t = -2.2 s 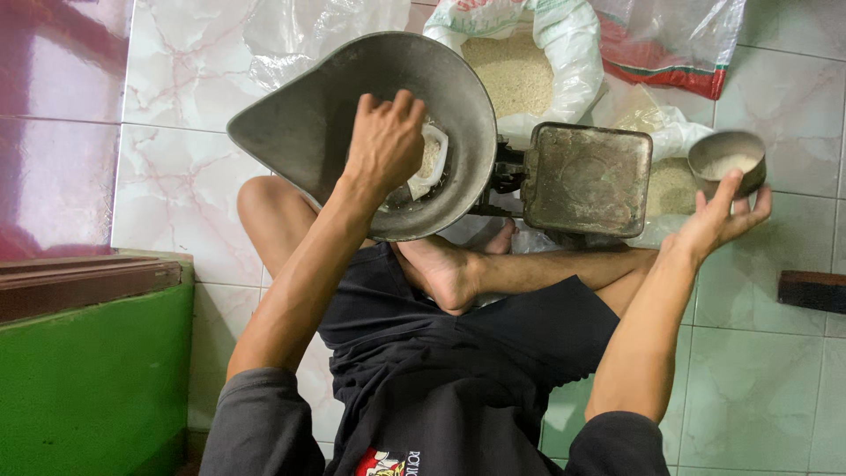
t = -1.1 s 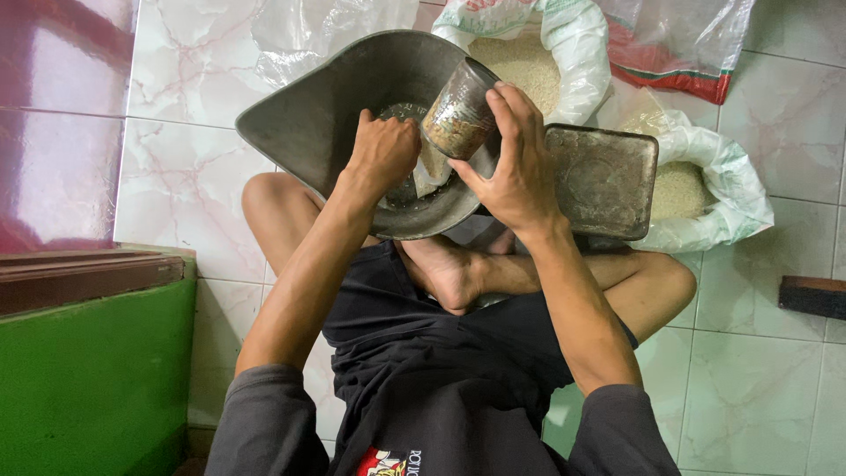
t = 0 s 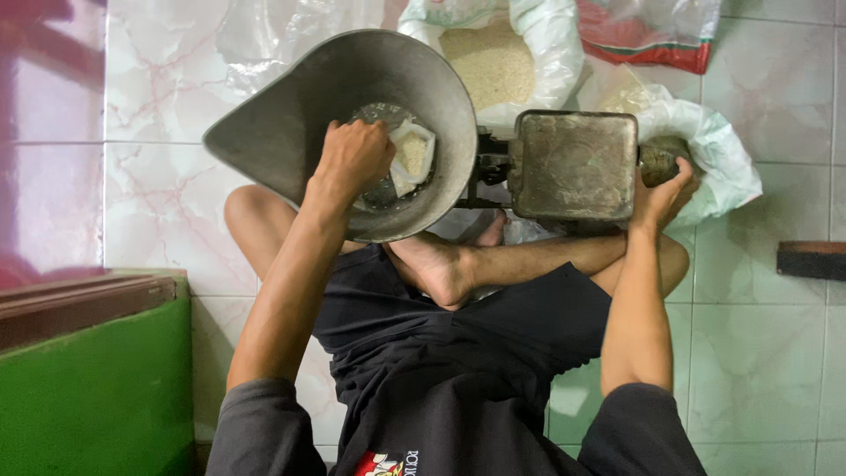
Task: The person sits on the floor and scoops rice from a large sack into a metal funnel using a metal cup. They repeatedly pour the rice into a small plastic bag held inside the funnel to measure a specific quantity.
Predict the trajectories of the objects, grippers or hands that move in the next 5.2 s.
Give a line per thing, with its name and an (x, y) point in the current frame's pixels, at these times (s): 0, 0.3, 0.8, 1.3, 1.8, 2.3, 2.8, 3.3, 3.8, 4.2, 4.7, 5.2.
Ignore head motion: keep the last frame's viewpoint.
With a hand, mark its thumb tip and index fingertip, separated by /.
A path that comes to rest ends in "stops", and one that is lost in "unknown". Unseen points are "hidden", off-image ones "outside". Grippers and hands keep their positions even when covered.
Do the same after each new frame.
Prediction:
metal cup: (662, 161) (662, 161) (697, 144) (491, 81) (414, 104) (666, 113) (671, 166) (657, 161) (696, 107) (584, 64) (442, 80) (411, 102)
left hand: (385, 141)/(377, 145) (382, 144)/(376, 141) (378, 139)/(371, 146) (381, 139)/(375, 144) (383, 140)/(375, 143) (399, 150)/(405, 157) (409, 174)/(409, 142) (393, 152)/(399, 154) (386, 145)/(388, 151) (371, 147)/(398, 140) (385, 140)/(378, 145) (376, 140)/(375, 146)
right hand: (640, 166)/(682, 157) (640, 168)/(687, 164) (704, 156)/(731, 164) (482, 133)/(540, 71) (408, 152)/(430, 93) (628, 144)/(712, 134) (650, 167)/(704, 161) (637, 172)/(679, 158) (694, 126)/(738, 122) (571, 108)/(645, 65) (432, 135)/(486, 64) (408, 153)/(434, 94)

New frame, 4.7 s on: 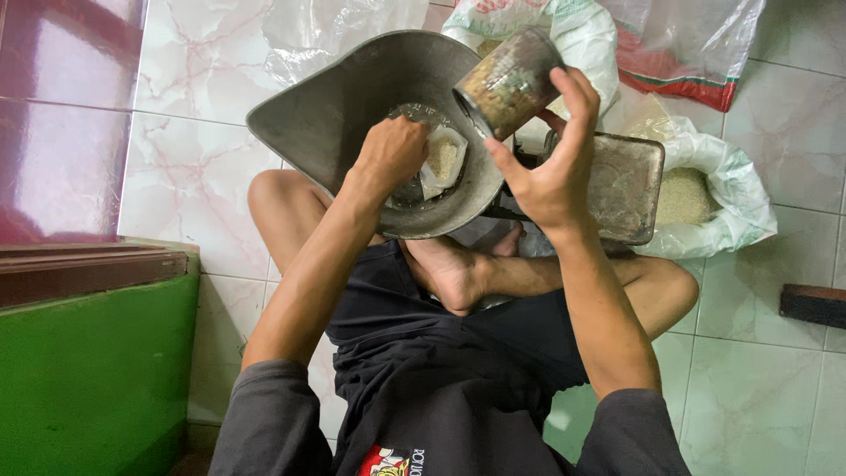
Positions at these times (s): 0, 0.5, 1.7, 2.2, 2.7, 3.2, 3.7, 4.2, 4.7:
metal cup: (510, 85) (470, 103) (688, 199) (684, 198) (684, 198) (686, 193) (725, 194) (646, 112) (502, 106)
left hand: (421, 140)/(414, 143) (412, 139)/(411, 144) (439, 177)/(435, 179) (438, 160)/(444, 166) (439, 161)/(444, 167) (447, 178)/(449, 141) (442, 139)/(449, 125) (424, 131)/(423, 150) (416, 142)/(425, 139)
right hand: (490, 137)/(557, 75) (456, 154)/(497, 98) (663, 202)/(715, 205) (658, 203)/(708, 207) (656, 199)/(708, 205) (659, 190)/(708, 193) (730, 199)/(751, 216) (641, 146)/(706, 118) (480, 153)/(543, 93)

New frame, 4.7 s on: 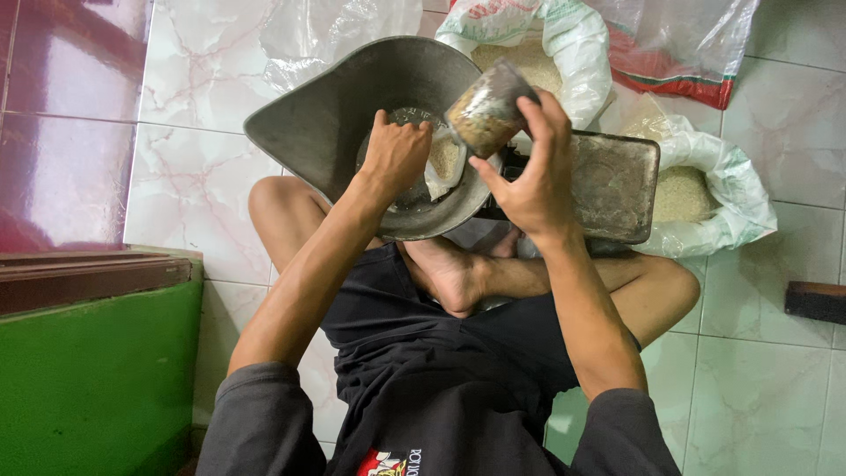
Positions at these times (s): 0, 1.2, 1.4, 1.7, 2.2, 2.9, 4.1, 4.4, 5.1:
metal cup: (492, 108) (683, 192) (679, 190) (715, 195) (647, 95) (462, 113) (680, 190) (681, 190) (661, 107)
left hand: (412, 146)/(421, 143) (410, 139)/(416, 135) (412, 136)/(414, 135) (406, 143)/(416, 132) (408, 134)/(419, 126) (410, 139)/(419, 124) (444, 181)/(444, 135) (428, 145)/(425, 154) (414, 147)/(425, 144)
right hand: (472, 156)/(531, 95) (668, 200)/(709, 191) (655, 196)/(702, 193) (719, 196)/(743, 213) (644, 134)/(710, 102) (451, 155)/(481, 113) (663, 203)/(700, 192) (664, 194)/(702, 196) (653, 146)/(713, 126)

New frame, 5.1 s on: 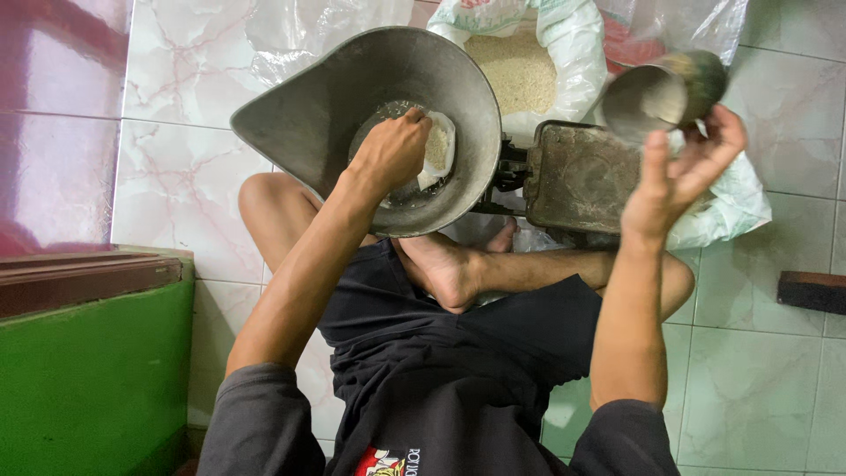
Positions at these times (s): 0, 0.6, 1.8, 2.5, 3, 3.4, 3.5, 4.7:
metal cup: (662, 97) (482, 82) (675, 183) stops
dark metal scale weight: hidden hidden hidden hidden (538, 240) (532, 252) (529, 263) (589, 177)
left hand: (409, 140)/(419, 137) (395, 115)/(403, 100) (392, 137)/(396, 149) (398, 140)/(395, 144) (397, 140)/(396, 140) (400, 141)/(396, 142) (402, 143)/(396, 141) (408, 138)/(415, 114)
right hand: (654, 137)/(716, 115) (461, 131)/(513, 80) (664, 222)/(683, 216) (569, 235)/(582, 240) (547, 248)/(550, 244) (542, 261)/(545, 256) (544, 259)/(544, 254) (600, 148)/(602, 148)

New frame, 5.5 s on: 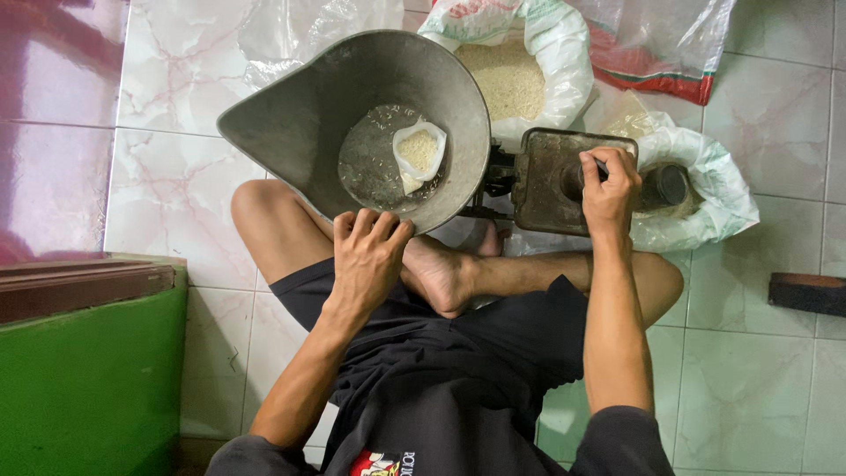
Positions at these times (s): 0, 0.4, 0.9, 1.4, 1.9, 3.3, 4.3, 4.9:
left hand: (404, 230)/(407, 233) (401, 233)/(405, 235) (400, 232)/(407, 234) (398, 230)/(404, 233) (396, 232)/(404, 232) (403, 227)/(404, 237) (218, 98)/(224, 72) (205, 101)/(232, 104)
right hand: (586, 150)/(590, 159) (590, 143)/(592, 157) (600, 144)/(597, 156) (594, 143)/(592, 159) (597, 142)/(591, 160) (600, 150)/(602, 160) stops

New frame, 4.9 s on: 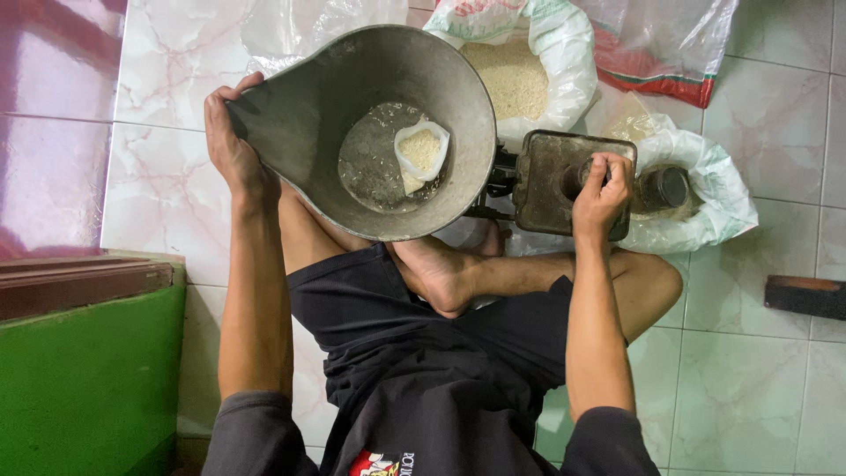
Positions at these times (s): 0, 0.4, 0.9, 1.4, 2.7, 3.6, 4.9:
left hand: (211, 99)/(238, 103) (215, 96)/(241, 98) (212, 100)/(242, 98) (211, 97)/(247, 95) (270, 157)/(307, 132) (281, 159)/(310, 141) (291, 168)/(313, 147)

